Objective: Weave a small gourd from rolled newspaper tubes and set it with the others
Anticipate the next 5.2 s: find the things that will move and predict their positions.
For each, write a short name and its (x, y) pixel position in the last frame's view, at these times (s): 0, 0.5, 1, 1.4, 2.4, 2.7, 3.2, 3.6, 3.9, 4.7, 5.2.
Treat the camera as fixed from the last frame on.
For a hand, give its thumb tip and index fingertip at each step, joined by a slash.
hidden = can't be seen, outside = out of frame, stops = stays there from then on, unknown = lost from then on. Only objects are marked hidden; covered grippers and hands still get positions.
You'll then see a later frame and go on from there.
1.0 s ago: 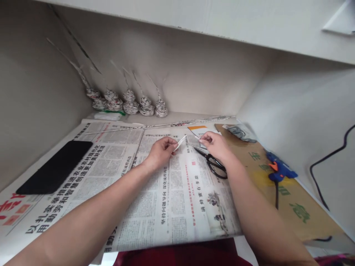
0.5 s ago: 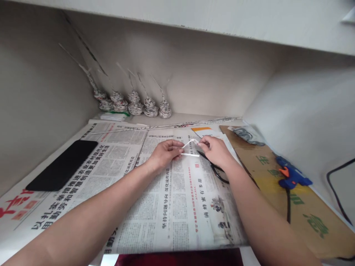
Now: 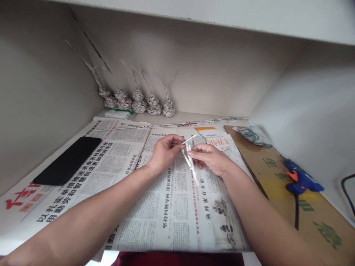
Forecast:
short thin rolled newspaper tube: (187, 140) (188, 140) (183, 138) (187, 143) (176, 149) (176, 147) (175, 148) (175, 147) (173, 149) (173, 153) (171, 153)
folded rolled newspaper tube: (190, 161) (181, 162) (187, 159) (190, 156) (193, 146) (193, 145) (194, 142) (195, 141) stops
left hand: (186, 146)/(184, 142) (189, 148)/(185, 142) (184, 143)/(181, 142) (187, 145)/(184, 147) (194, 163)/(192, 159) (189, 158)/(187, 156) (188, 148)/(190, 147) (188, 146)/(190, 143) (188, 146)/(191, 144) stops
right hand: (187, 153)/(192, 156) (182, 155)/(183, 152) (185, 150)/(194, 152) (189, 148)/(194, 149) (191, 142)/(194, 147) (193, 141)/(193, 147) (189, 143)/(190, 147) (192, 143)/(191, 146) (194, 142)/(192, 145) (196, 143)/(190, 136) (196, 142)/(191, 137)

